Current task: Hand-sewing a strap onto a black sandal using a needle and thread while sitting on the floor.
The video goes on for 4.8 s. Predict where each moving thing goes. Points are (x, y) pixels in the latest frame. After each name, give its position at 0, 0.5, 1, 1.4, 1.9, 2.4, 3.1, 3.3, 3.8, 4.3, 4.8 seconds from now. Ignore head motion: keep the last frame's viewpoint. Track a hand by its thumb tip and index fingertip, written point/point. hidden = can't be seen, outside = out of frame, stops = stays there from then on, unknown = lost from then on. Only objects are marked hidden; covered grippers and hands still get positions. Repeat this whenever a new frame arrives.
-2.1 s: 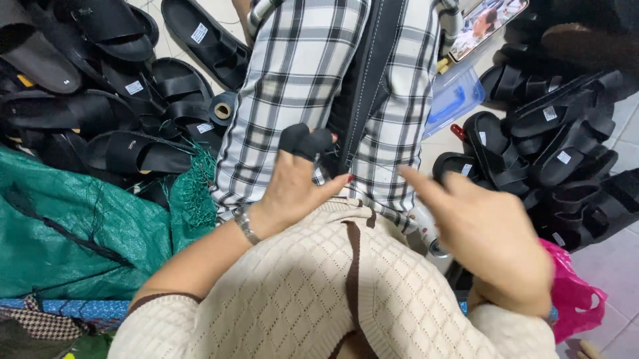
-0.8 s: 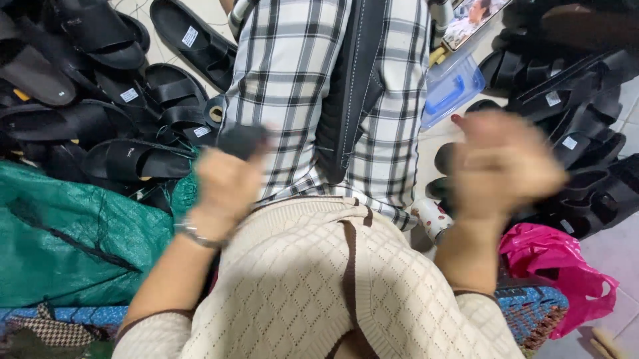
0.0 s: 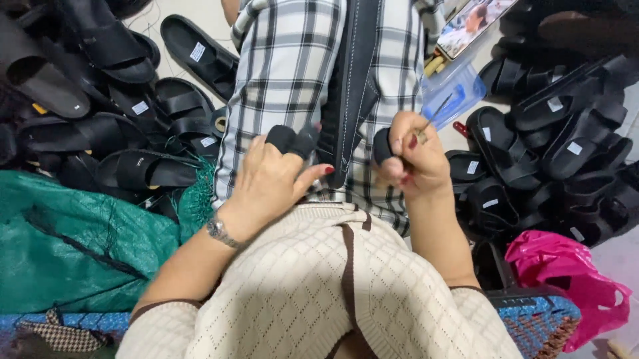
wooden-handled sewing awl: (419, 136) (389, 144) (362, 151) (359, 150) (355, 149) (360, 149) (354, 152) (350, 151) (371, 158) (391, 164) (394, 166)
sewing thread: (344, 163) (335, 159) (325, 155) (327, 155) (327, 158) (327, 161) (324, 155) (323, 146) (323, 157) (348, 156) (364, 161)
left hand: (335, 177)/(302, 172) (180, 137)/(161, 151) (325, 185)/(331, 89) (342, 177)/(337, 100) (337, 171)/(336, 98) (315, 175)/(304, 172) (312, 163)/(315, 146) (313, 158)/(313, 144) (328, 182)/(310, 169) (356, 172)/(329, 117) (353, 169)/(332, 120)
right hand: (405, 135)/(397, 147) (431, 131)/(427, 102) (383, 162)/(356, 141) (389, 166)/(356, 139) (367, 160)/(350, 142) (370, 154)/(375, 148) (361, 160)/(354, 144) (359, 157)/(351, 144) (425, 196)/(400, 161) (373, 172)/(375, 172) (432, 169)/(436, 169)

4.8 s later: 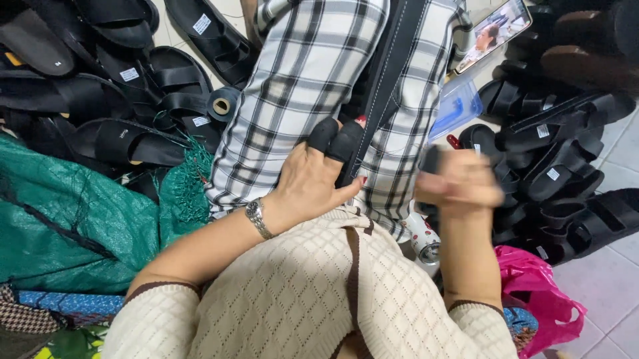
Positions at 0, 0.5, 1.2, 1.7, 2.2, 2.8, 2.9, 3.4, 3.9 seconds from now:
black sandal with white stitching: (379, 88) (376, 89) (391, 84) (391, 84) (391, 84) (391, 84) (397, 72) (389, 92) (389, 92)
wooden-handled sewing awl: (410, 181) (417, 184) (603, 181) (413, 182) (429, 135) (420, 132) (402, 137) (429, 138) hidden
sewing thread: (379, 171) (367, 166) (533, 155) (363, 176) (372, 150) (374, 153) (373, 152) (368, 149) (354, 151)
left hand: (365, 176)/(355, 126) (360, 177)/(356, 124) (207, 107)/(196, 102) (317, 208)/(307, 202) (330, 176)/(302, 188) (358, 190)/(323, 185) (363, 178)/(337, 157) (325, 191)/(332, 133) (101, 62)/(65, 49)
right hand: (447, 188)/(452, 188) (389, 193)/(389, 195) (587, 146)/(599, 139) (390, 179)/(389, 178) (407, 124)/(402, 131) (393, 121)/(403, 119) (374, 129)/(399, 121) (402, 138)/(410, 133) (414, 174)/(407, 148)

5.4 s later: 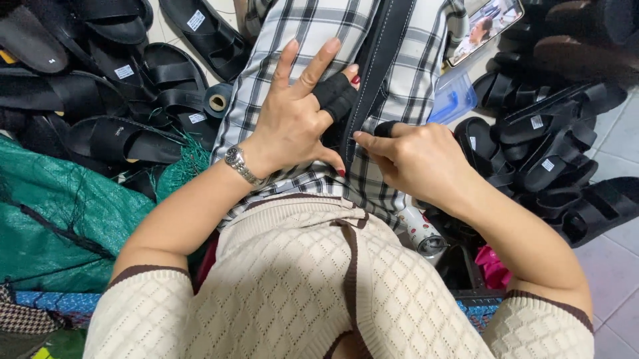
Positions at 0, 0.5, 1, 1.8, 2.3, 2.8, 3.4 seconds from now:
black sandal with white stitching: (371, 72) (381, 64) (381, 64) (381, 64) (383, 74) (387, 73) (376, 68)
wooden-handled sewing awl: hidden (374, 136) (392, 145) (418, 158) (413, 166) (392, 165) (410, 159)
sewing thread: hidden hidden hidden hidden (365, 156) (367, 159) (376, 149)
left hand: (339, 164)/(340, 106) (329, 146)/(302, 148) (345, 140)/(341, 127) (369, 182)/(347, 103) (367, 175)/(363, 110) (362, 175)/(367, 118) (360, 167)/(362, 110)
right hand: (383, 152)/(362, 134) (379, 144)/(388, 141) (376, 137)/(378, 130) (391, 159)/(392, 155) (372, 175)/(376, 167) (364, 170)/(379, 143) (387, 164)/(392, 167)

